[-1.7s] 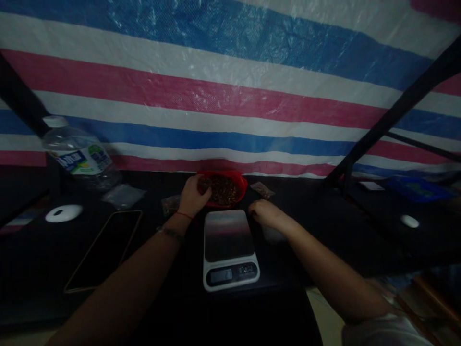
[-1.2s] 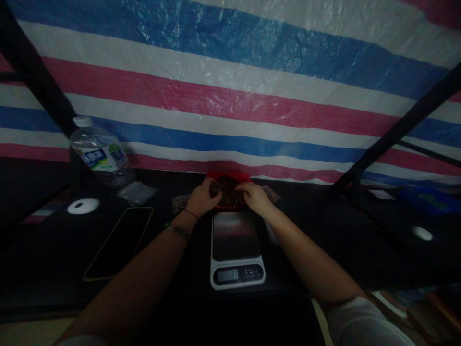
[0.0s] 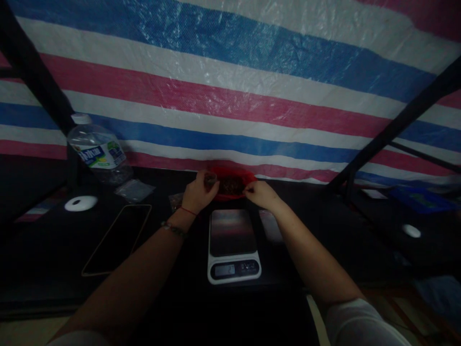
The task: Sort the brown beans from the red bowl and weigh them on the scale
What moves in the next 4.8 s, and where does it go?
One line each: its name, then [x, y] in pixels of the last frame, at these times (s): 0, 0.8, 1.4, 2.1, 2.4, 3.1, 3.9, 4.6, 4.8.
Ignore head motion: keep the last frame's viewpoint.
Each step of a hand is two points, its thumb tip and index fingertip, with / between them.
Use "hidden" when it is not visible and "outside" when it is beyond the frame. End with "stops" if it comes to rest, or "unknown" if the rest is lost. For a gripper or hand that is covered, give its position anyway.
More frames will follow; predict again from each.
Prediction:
small clear cup: [210, 181] [216, 184] [217, 186] [219, 189] [219, 189] [217, 186] [212, 183] stops
left hand: [217, 183]/[209, 173] [221, 186]/[214, 175] [220, 191]/[216, 185] [226, 192]/[223, 185] [226, 193]/[224, 184] [222, 190]/[219, 179] [218, 185]/[212, 177] stops
right hand: [245, 191]/[244, 194] [230, 191]/[225, 188] [231, 185]/[227, 182] [224, 186]/[218, 181] [225, 185]/[220, 181] [231, 177]/[226, 175] [227, 182]/[225, 184] [223, 196]/[217, 196] [224, 196]/[220, 196]

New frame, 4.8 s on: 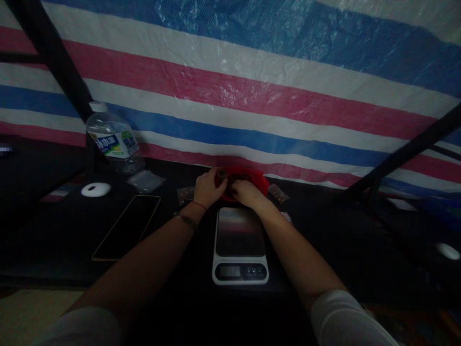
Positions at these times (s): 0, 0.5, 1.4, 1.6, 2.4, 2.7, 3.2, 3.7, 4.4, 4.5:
small clear cup: [220, 177] [225, 180] [229, 182] [224, 180] [228, 182] stops
left hand: [226, 180]/[222, 170] [229, 184]/[225, 173] [232, 189]/[231, 177] [229, 184]/[225, 172] [232, 188]/[230, 176] [233, 189]/[232, 178] [232, 189]/[232, 177] [232, 188]/[230, 179] [235, 190]/[233, 175] [234, 191]/[233, 175]
right hand: [233, 193]/[229, 193] [240, 179]/[236, 179] [239, 175]/[235, 176] [239, 189]/[236, 185] [237, 179]/[231, 176] [236, 182]/[228, 181] [239, 180]/[232, 174] stops

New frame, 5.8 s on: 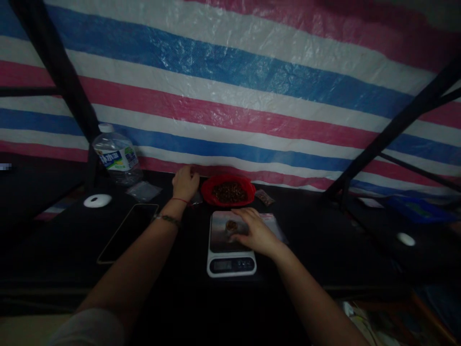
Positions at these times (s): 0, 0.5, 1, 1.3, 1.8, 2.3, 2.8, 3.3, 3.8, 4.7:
small clear cup: [231, 230] [231, 228] [231, 228] [231, 228] [231, 228] [231, 228] [231, 227] [236, 192] [218, 187] [230, 198]
small clear zip bag of beans: [195, 198] [195, 198] [172, 197] [148, 205] [153, 216] [197, 192] [208, 189] [212, 192] [208, 191] [205, 191]
left hand: [197, 172]/[196, 168] [201, 206]/[194, 196] [178, 182]/[172, 179] [150, 182]/[149, 176] [159, 193]/[158, 186] [201, 176]/[200, 177] [218, 192]/[213, 185] [221, 196]/[217, 190] [219, 195]/[216, 188] [215, 191]/[212, 185]
right hand: [234, 234]/[230, 211] [256, 197]/[249, 195] [241, 196]/[234, 194] [195, 210]/[187, 208] [196, 197]/[188, 196] [241, 189]/[234, 187] [238, 236]/[229, 211] [233, 200]/[232, 185] [218, 192]/[215, 185] [231, 204]/[226, 193]

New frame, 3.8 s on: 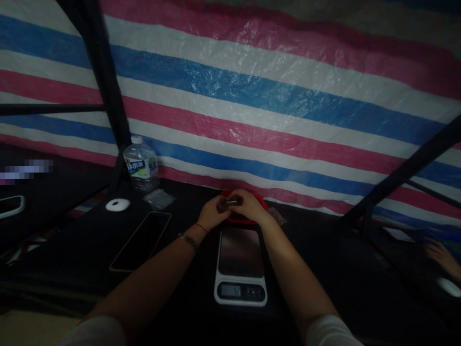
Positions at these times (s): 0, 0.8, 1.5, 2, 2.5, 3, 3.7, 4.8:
small clear cup: [232, 202] [243, 214] [239, 243] stops
small clear zip bag of beans: [223, 206] [219, 206] [215, 213] [224, 208] [234, 210] stops
left hand: [232, 210]/[229, 202] [228, 206]/[225, 200] [218, 197]/[228, 204] [226, 206]/[227, 199] [229, 207]/[230, 200] [225, 200]/[224, 199] [225, 200]/[224, 200] [229, 205]/[230, 205]
right hand: [231, 208]/[228, 200] [244, 221]/[240, 210] [231, 207]/[223, 198] [232, 199]/[231, 200] [238, 201]/[235, 201] [239, 201]/[236, 203] [236, 202]/[235, 202] [232, 204]/[231, 206]

